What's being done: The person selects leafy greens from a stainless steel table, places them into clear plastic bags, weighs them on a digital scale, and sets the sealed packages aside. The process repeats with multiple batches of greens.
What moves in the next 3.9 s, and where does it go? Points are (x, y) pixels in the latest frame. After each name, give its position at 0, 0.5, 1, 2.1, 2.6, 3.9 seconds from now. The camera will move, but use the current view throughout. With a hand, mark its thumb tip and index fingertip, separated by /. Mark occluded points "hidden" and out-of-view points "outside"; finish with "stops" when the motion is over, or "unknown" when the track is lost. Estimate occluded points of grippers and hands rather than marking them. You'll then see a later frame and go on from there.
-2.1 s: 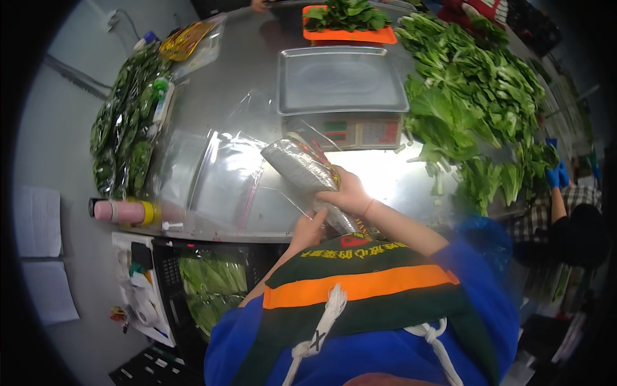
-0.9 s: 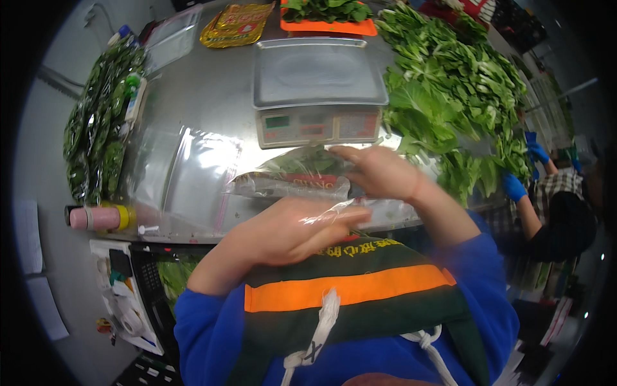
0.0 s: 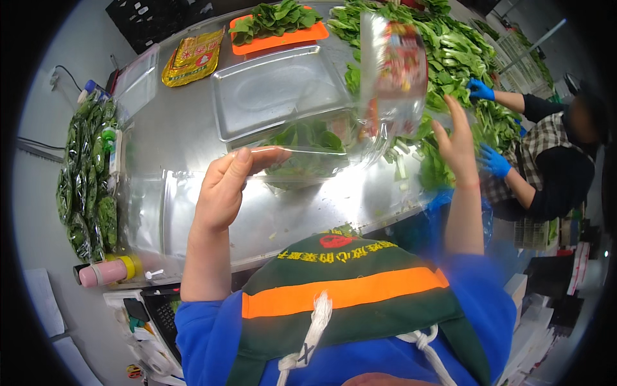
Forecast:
red printed plastic wrapping sheet: (393, 75) (379, 88) stops
clear plastic bag: (304, 152) (292, 146) (292, 108) (293, 127) (288, 114) (279, 203)
bunch of leafy greens: (304, 150) (290, 158) (288, 96) (288, 96) (287, 100) (276, 206)
left hand: (244, 148)/(280, 151) (231, 103)/(258, 96) (291, 187)/(300, 188) (273, 203)/(287, 208) (255, 152)/(261, 135) (220, 203)/(213, 198)
right hand: (433, 120)/(446, 98) (351, 93)/(350, 92) (354, 117)/(349, 108) (338, 214)/(339, 209) (350, 140)/(340, 130) (327, 201)/(301, 199)

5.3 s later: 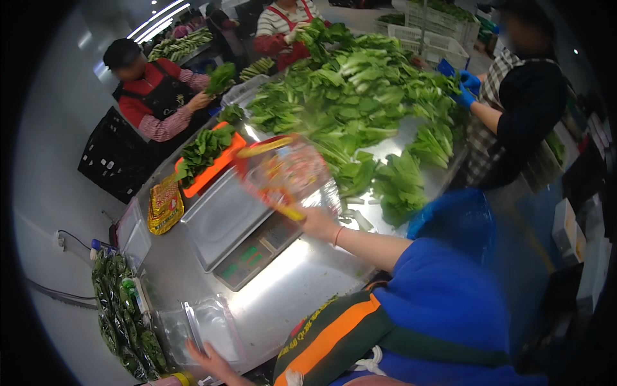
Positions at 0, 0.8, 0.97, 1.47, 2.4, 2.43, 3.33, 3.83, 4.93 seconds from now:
red printed plastic wrapping sheet: (287, 176) (285, 286) (282, 286) (286, 281) (287, 259) stops
bunch of leafy greens: (400, 185) (400, 185) (401, 183) (390, 175) (318, 241) (318, 242) (217, 216) (224, 214) (225, 212)
small bunch of leafy greens: (434, 143) (434, 143) (434, 143) (434, 143) (426, 143) (427, 140) (233, 193) (252, 179) (252, 179)
bunch of large green leaves: hidden hidden hidden hidden hidden hidden hidden (314, 166) (388, 137)
left hand: (209, 343)/(195, 342) (280, 300)/(274, 302) (281, 299)/(276, 304) (281, 292)/(277, 294) (317, 240)/(311, 231) (318, 240)/(311, 231) (217, 216)/(196, 219) (215, 214)/(192, 223) (210, 214)/(194, 219)
right hand: (299, 225)/(291, 210) (397, 147)/(395, 134) (406, 200)/(403, 172) (401, 187)/(404, 164) (433, 157)/(449, 134) (433, 155)/(449, 134) (238, 222)/(240, 192) (328, 177)/(334, 159) (387, 142)/(382, 146)

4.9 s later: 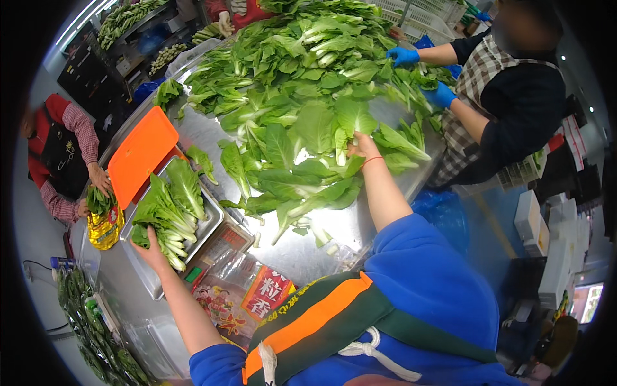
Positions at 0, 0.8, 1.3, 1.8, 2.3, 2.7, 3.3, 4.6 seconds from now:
bunch of large green leaves: (353, 121) (334, 128) (259, 224) (241, 213) (258, 220) (255, 214) (252, 208) (256, 229)
left hand: (148, 227)/(134, 230) (131, 247)/(117, 245) (262, 227)/(260, 217) (255, 228)/(250, 211) (262, 227)/(258, 216) (257, 221)/(255, 210) (258, 217)/(257, 206) (264, 236)/(256, 225)
right hand: (351, 126)/(345, 130) (340, 127)/(338, 120) (289, 151)/(292, 148) (267, 227)/(261, 218) (356, 119)/(354, 115) (342, 125)/(340, 119) (295, 245)/(281, 239) (293, 211)/(296, 209)

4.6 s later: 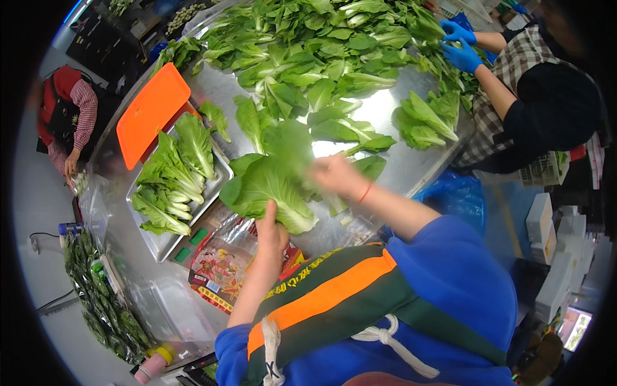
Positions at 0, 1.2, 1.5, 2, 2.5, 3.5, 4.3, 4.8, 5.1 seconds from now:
bunch of large green leaves: (268, 191) (269, 195) (276, 212) (274, 218) (288, 170) (339, 120) (258, 201) (264, 200) (278, 173)
left hand: (276, 200)/(268, 187) (280, 206)/(269, 194) (283, 223)/(276, 208) (280, 228)/(275, 214) (291, 191)/(279, 170) (277, 212)/(275, 202) (279, 211)/(271, 199) (279, 212)/(272, 200) (282, 219)/(272, 204)
right hand: (309, 175)/(312, 173) (269, 140)/(271, 132) (306, 141)/(295, 131) (282, 147)/(279, 134) (299, 195)/(294, 181) (378, 123)/(364, 109) (280, 229)/(272, 215) (286, 226)/(278, 220) (292, 199)/(284, 191)

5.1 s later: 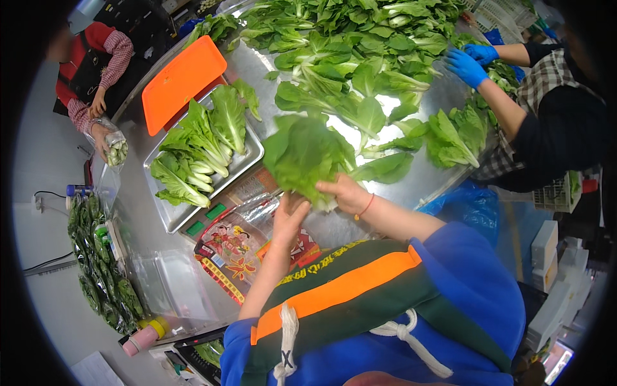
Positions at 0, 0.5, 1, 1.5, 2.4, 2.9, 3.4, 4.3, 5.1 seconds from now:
bunch of large green leaves: (307, 157) (317, 151) (355, 141) (358, 253) (360, 238) (349, 207) hidden hidden hidden
handful of leafy greens: (453, 138) (453, 138) (453, 138) (453, 138) (453, 138) (453, 138) (453, 138) (453, 138) (436, 127)
left hand: (304, 204)/(295, 188) (268, 227)/(268, 223) (266, 222)/(266, 219) (268, 213)/(266, 208) unknown
right hand: (318, 185)/(309, 176) (324, 165)/(318, 164) (367, 165)/(348, 154) (370, 275)/(361, 262) (366, 244)/(365, 242) (347, 218)/(350, 209) (353, 259)/(358, 256) (351, 229)/(349, 224) (444, 152)/(457, 137)

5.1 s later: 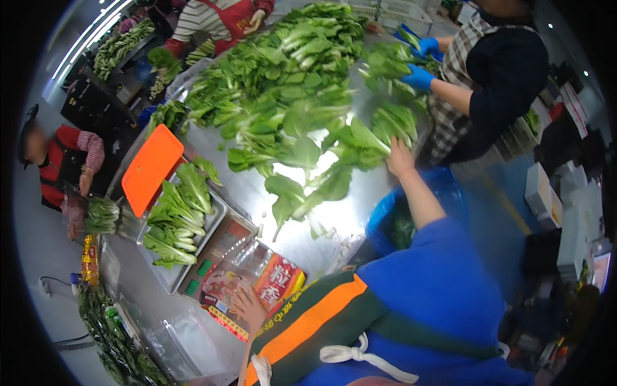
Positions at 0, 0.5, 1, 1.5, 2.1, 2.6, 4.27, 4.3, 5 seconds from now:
red printed plastic wrapping sheet: (251, 286) (251, 286) (251, 286) (251, 286) (249, 287) (253, 286) (241, 302) stops
bunch of leafy greens: (172, 227) (172, 227) (172, 227) (172, 227) (172, 227) (172, 227) (177, 243) (187, 253) (221, 311)
handful of leafy greens: (371, 138) (388, 126) (209, 272) (160, 227) (157, 232) (157, 232) hidden hidden hidden
left hand: (272, 301)/(245, 288) (278, 299)/(249, 284) (235, 279)/(218, 266) (175, 231)/(160, 240) (274, 289)/(262, 287) (277, 294)/(265, 291) (217, 261)/(198, 247) (229, 272)/(207, 259) (243, 330)/(215, 317)
right hand: (387, 156)/(393, 138) (391, 141)/(392, 138) (249, 294)/(235, 277) (267, 289)/(266, 285) (270, 286)/(266, 284) (212, 186)/(218, 178) (204, 256)/(188, 220) (215, 269)/(193, 231) (247, 328)/(230, 321)

